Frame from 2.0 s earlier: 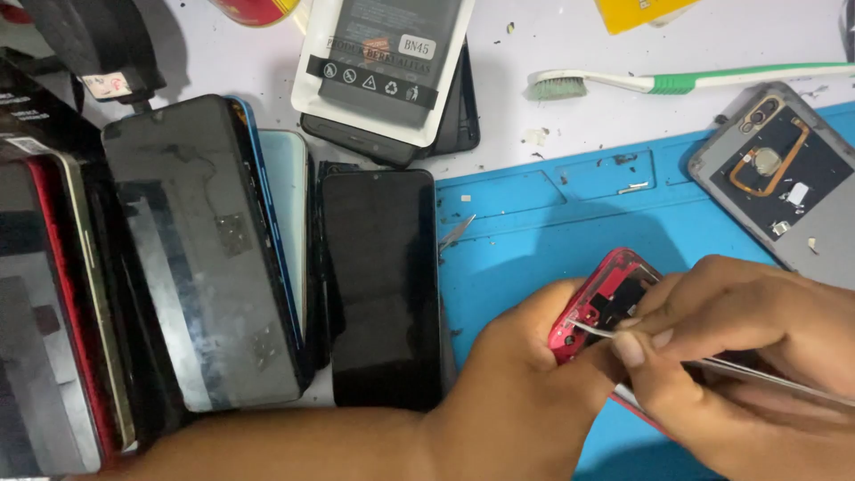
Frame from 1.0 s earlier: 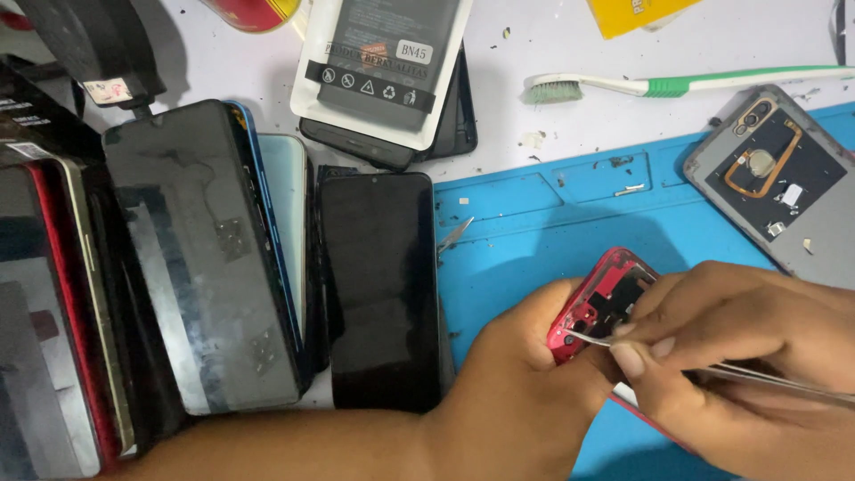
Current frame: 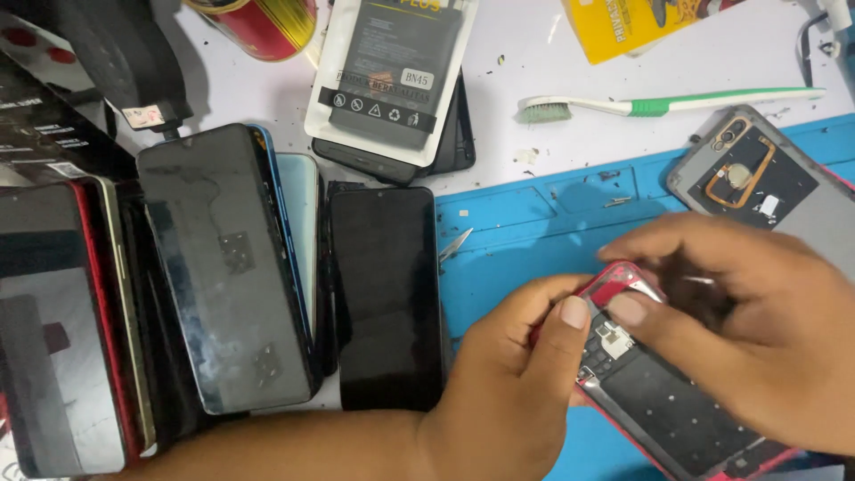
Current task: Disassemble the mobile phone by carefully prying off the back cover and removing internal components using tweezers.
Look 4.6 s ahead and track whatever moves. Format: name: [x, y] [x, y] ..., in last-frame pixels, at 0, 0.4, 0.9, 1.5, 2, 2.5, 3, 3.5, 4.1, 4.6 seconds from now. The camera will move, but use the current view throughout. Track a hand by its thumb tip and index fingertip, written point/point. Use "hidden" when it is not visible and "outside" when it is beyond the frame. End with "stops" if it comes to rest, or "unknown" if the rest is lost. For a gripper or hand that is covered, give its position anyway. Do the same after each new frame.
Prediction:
red phone frame with exposed internals: [661, 379] [671, 374] [661, 375] [663, 374] [662, 374] [648, 367] [658, 371] [663, 378] [661, 381] [653, 377]
curved metal tweezers: [697, 278] [704, 252] [717, 280] [709, 270] [712, 276] [730, 281] [714, 270] [722, 277] [715, 285] [733, 294]
left hand: [577, 307]/[610, 290] [569, 330]/[616, 267] [582, 314]/[617, 296] [571, 315]/[618, 281] [565, 337]/[630, 276] [585, 317]/[629, 274] [569, 326]/[606, 262] [561, 352]/[627, 275] [565, 360]/[629, 284] [585, 323]/[623, 297]
right hand: [615, 295]/[602, 264] [623, 282]/[607, 263] [613, 294]/[604, 267] [609, 287]/[600, 261] [609, 290]/[601, 272] [618, 290]/[605, 268] [612, 281]/[600, 270] [615, 288]/[607, 277] stops

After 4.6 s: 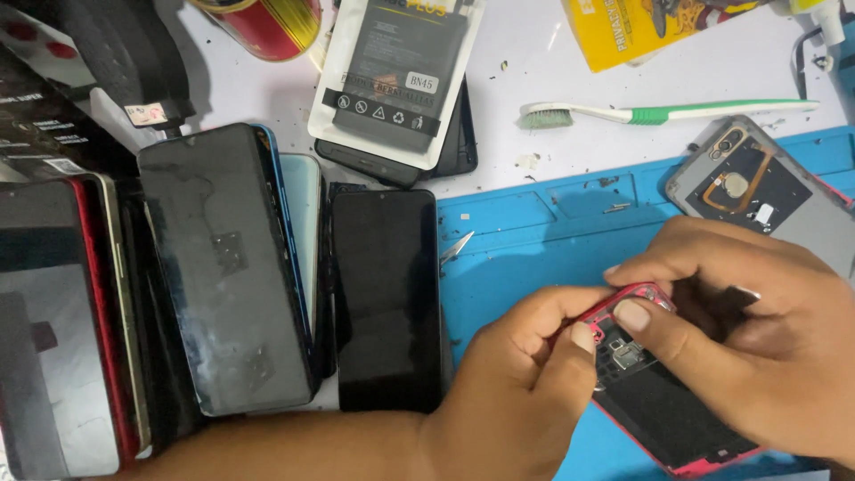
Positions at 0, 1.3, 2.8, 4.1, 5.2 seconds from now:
red phone frame with exposed internals: [657, 381] [667, 379] [638, 349] [637, 353] [642, 368]
curved metal tweezers: [737, 301] [686, 274] [731, 318] [734, 303] [760, 289]
left hand: [590, 327]/[628, 301] [577, 317]/[610, 270] [632, 336]/[635, 261] [613, 342]/[632, 265] [617, 358]/[605, 318]
right hand: [621, 300]/[610, 285] [613, 288]/[599, 264] [648, 327]/[676, 309] [648, 291]/[682, 285] [703, 296]/[723, 268]

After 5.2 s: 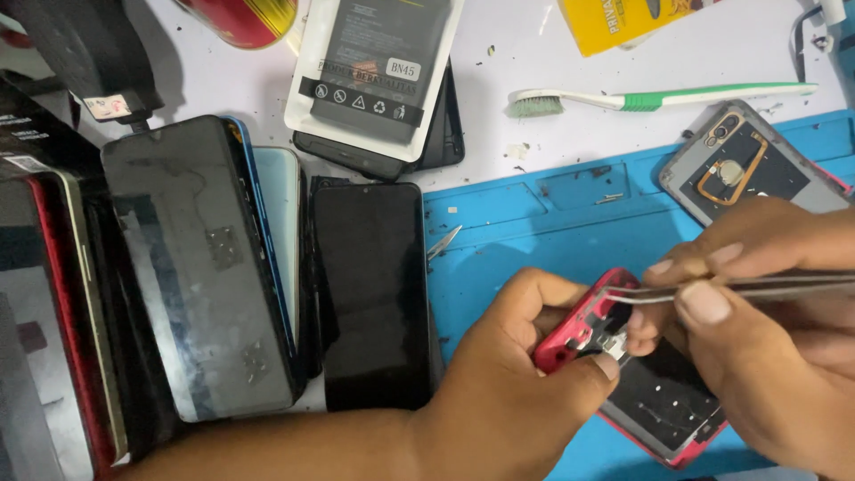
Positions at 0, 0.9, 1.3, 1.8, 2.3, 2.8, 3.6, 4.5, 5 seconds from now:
red phone frame with exposed internals: [635, 367] [613, 351] [611, 349] [612, 349] [613, 351] [615, 352] [621, 352] stops
curved metal tweezers: [755, 286] [703, 347] [696, 357] [698, 357] [702, 367] [705, 363] [706, 363] [722, 338] [721, 341]
left hand: [608, 358]/[597, 315] [609, 327]/[619, 277] [615, 327]/[625, 288] [618, 324]/[625, 282] [609, 330]/[622, 285] [621, 325]/[627, 286] [624, 333]/[623, 295] [617, 328]/[626, 292] [619, 325]/[625, 294]
right hand: [696, 294]/[717, 264] [630, 326]/[651, 334] [635, 341]/[644, 339] [623, 353]/[626, 345] [623, 355]/[624, 339] [622, 348]/[629, 335] [619, 351]/[632, 344] [627, 321]/[660, 336] [624, 322]/[644, 344]

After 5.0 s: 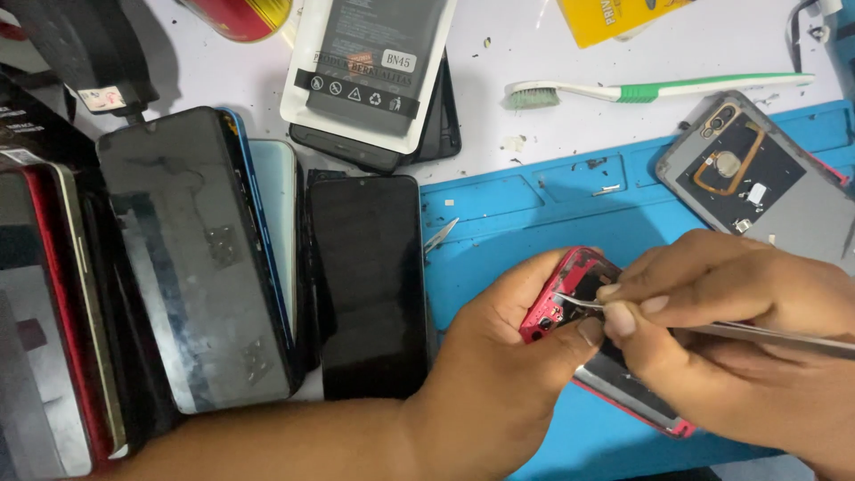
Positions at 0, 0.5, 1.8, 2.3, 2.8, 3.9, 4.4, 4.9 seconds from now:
curved metal tweezers: [715, 329] [719, 331] [714, 331] [710, 331] [714, 321] [722, 301] stops
left hand: [613, 313]/[620, 283] [606, 320]/[620, 278] [613, 312]/[622, 283] [612, 313]/[621, 284] [600, 319]/[622, 282] [604, 321]/[619, 271] [600, 322]/[618, 269] [599, 323]/[617, 262]
right hand: [619, 311]/[639, 333] [631, 315]/[661, 321] [617, 308]/[645, 333] [614, 308]/[638, 324] [620, 296]/[650, 303] [636, 272]/[670, 286] [632, 281]/[647, 309] [628, 283]/[666, 289]

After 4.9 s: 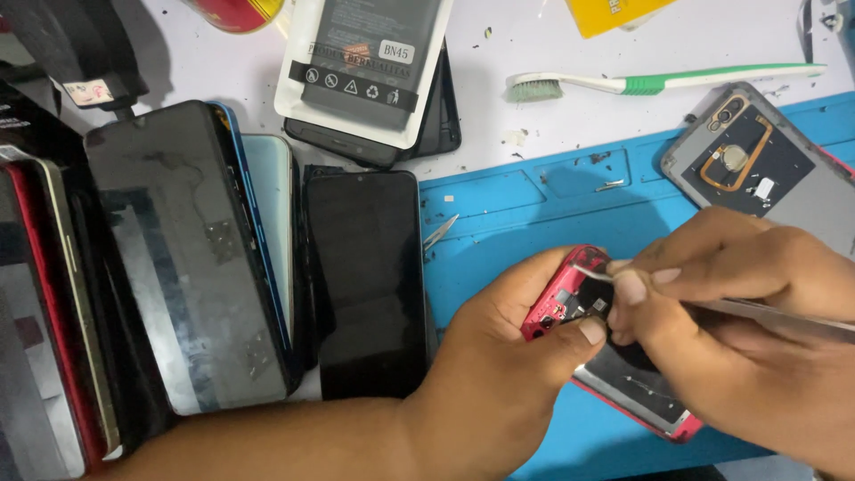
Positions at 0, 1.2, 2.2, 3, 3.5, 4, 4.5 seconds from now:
red phone frame with exposed internals: [619, 345] [618, 347] [624, 348] [627, 349] [629, 352] [641, 355] [648, 365]
curved metal tweezers: [728, 306] [735, 313] [745, 298] [756, 251] [730, 272] [813, 190] [792, 213]
left hand: [603, 323]/[622, 260] [608, 326]/[622, 266] [608, 326]/[628, 270] [606, 327]/[626, 301] [610, 326]/[629, 267] [605, 333]/[610, 278] [535, 266]/[602, 302]
right hand: [633, 283]/[673, 290] [635, 277]/[624, 330] [634, 264]/[618, 323] [634, 233]/[620, 325] [618, 289]/[661, 282] [758, 180]/[770, 155] outside/[752, 195]

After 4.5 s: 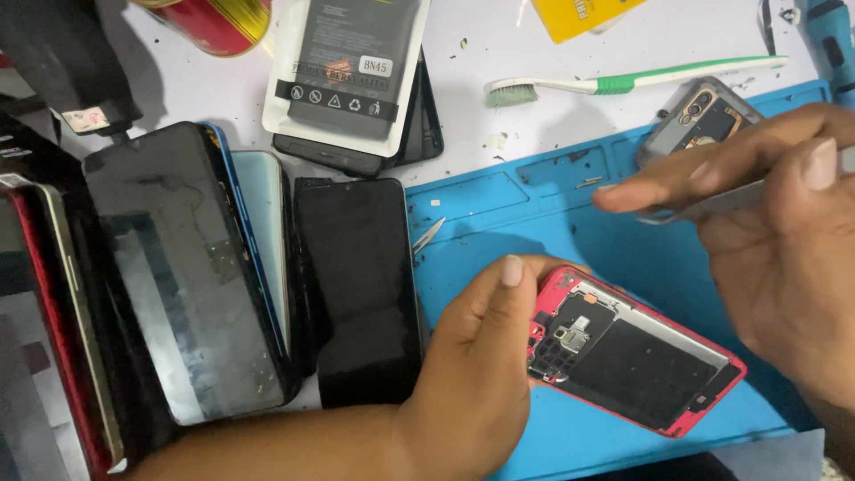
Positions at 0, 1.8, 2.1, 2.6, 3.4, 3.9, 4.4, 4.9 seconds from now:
red phone frame with exposed internals: [628, 350] [637, 246] [602, 232] [606, 231] [611, 231] stops
curved metal tweezers: [748, 195] [720, 284] [660, 358] [654, 378] [664, 360] [659, 358] [671, 346] [669, 341]
left hand: [515, 260]/[583, 293] [602, 342]/[623, 235] [614, 344]/[620, 225] [597, 339]/[595, 222] [606, 334]/[605, 225] [603, 325]/[610, 230] [609, 331]/[619, 233] [603, 323]/[611, 230]
right hand: [813, 147]/[713, 181] [776, 285]/[739, 268] [620, 368]/[630, 353] [607, 376]/[624, 364] [610, 362]/[627, 345] [591, 346]/[603, 340] [608, 341]/[627, 330] [593, 337]/[612, 321]

